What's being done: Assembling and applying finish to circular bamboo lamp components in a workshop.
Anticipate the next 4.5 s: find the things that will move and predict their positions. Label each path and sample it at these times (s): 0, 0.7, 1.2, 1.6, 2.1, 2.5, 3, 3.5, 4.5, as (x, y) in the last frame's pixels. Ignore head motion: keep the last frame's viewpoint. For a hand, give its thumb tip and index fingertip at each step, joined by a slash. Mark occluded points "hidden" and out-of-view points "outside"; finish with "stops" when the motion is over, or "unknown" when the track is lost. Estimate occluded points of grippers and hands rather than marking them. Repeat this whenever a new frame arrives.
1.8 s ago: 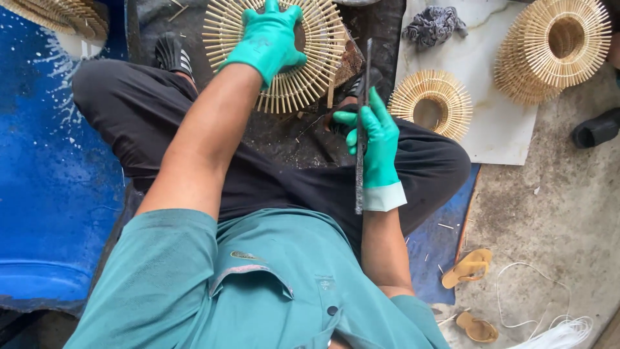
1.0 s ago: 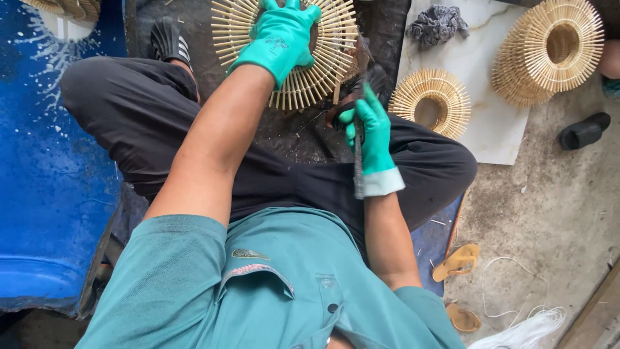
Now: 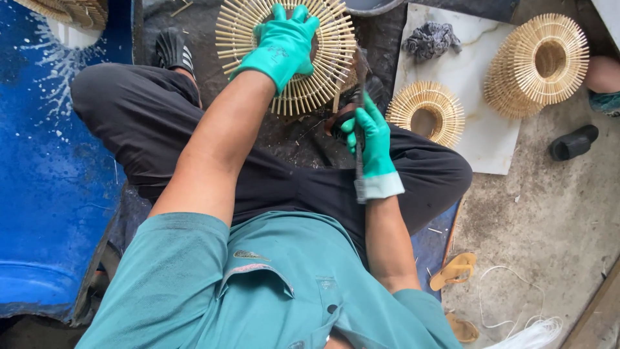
left hand: (306, 74)/(313, 24) (310, 72)/(312, 19) (307, 76)/(316, 20) (309, 69)/(319, 24) (307, 73)/(316, 12) (310, 67)/(320, 20) (307, 72)/(314, 10) (298, 76)/(318, 19) (292, 77)/(318, 21)
right hand: (361, 112)/(360, 93) (361, 111)/(360, 95) (361, 110)/(360, 93) (362, 109)/(361, 93) (364, 109)/(365, 92) (365, 108)/(365, 92) (364, 107)/(363, 90) (365, 104)/(364, 88) (366, 101)/(365, 84)

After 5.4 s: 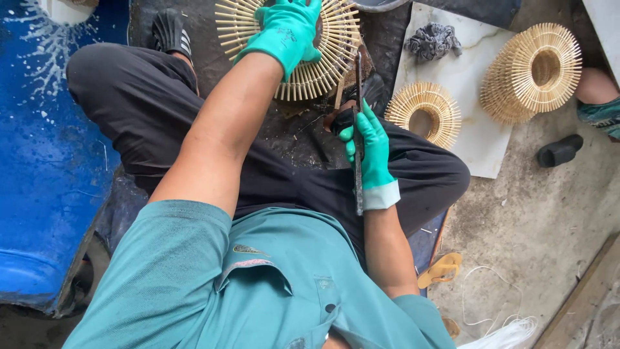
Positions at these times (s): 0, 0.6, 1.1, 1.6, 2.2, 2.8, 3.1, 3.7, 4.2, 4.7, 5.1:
long dark metal knife: (358, 133) (353, 132) (361, 125) (364, 120) stops
left hand: (316, 58)/outside (314, 62)/(324, 10) unknown
right hand: (359, 115)/(355, 99) (359, 113)/(353, 100) (366, 109)/(357, 98) (370, 106)/(366, 95) (367, 104)/(364, 93) (366, 104)/(363, 94) (367, 105)/(364, 95) (369, 106)/(367, 96) (368, 104)/(364, 95) (369, 104)/(368, 95) (370, 104)/(369, 93)

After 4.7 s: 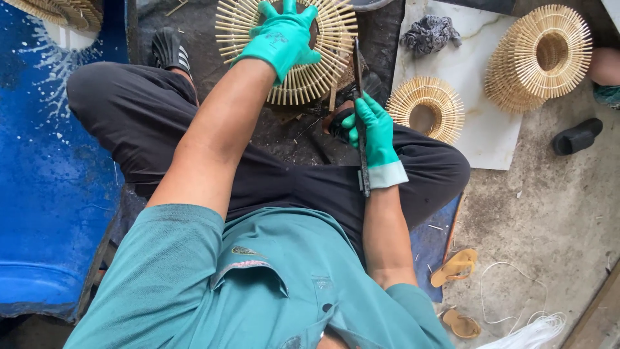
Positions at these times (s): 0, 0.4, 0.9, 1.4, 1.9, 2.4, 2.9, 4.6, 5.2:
long dark metal knife: (361, 118) (361, 116) (363, 119) (363, 120) (359, 117) (365, 115) (363, 113) (350, 132) (359, 121)
left hand: (309, 68)/(313, 9) (308, 62)/(316, 9) (306, 68)/(315, 7) (308, 68)/(312, 3) (307, 64)/(314, 10) (300, 69)/(315, 11) (291, 66)/(316, 23) (305, 51)/outside (302, 60)/outside
right hand: (364, 100)/(362, 91) (365, 100)/(363, 88) (361, 103)/(359, 92) (361, 102)/(358, 92) (363, 101)/(361, 89) (363, 100)/(360, 88) (364, 98)/(362, 87) (354, 112)/(347, 105) (364, 104)/(359, 94)

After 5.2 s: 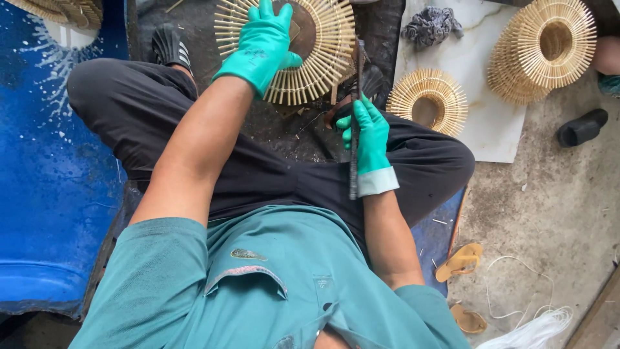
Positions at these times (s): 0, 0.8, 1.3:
left hand: (296, 62)/(287, 1) (289, 64)/(291, 12) (289, 65)/(295, 19)

